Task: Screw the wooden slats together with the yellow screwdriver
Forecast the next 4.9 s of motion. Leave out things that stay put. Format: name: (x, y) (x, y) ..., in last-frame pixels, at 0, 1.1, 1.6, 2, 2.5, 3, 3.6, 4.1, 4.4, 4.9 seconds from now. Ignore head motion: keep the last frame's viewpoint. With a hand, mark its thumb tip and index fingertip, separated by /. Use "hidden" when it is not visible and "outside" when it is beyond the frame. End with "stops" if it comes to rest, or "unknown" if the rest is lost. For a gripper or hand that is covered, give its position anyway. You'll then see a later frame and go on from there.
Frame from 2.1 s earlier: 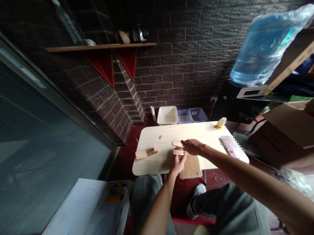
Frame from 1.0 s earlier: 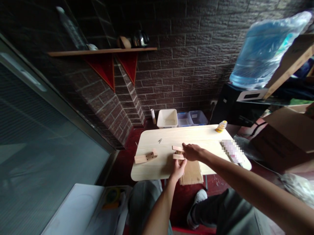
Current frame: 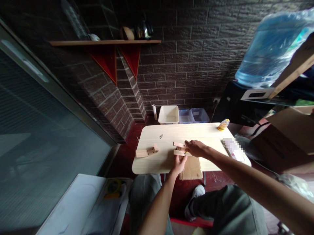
yellow and black screwdriver: (186, 152) hidden hidden hidden (186, 150) (188, 146) (202, 142) (207, 145) (206, 144) (207, 142)
left hand: (187, 156)/(184, 151) (187, 156)/(184, 150) (186, 155)/(184, 150) (187, 155)/(183, 150) (187, 156)/(183, 150) (185, 154)/(184, 150) (187, 156)/(183, 151) (173, 153)/(172, 149) (161, 135)/(160, 133) (162, 137)/(160, 136)

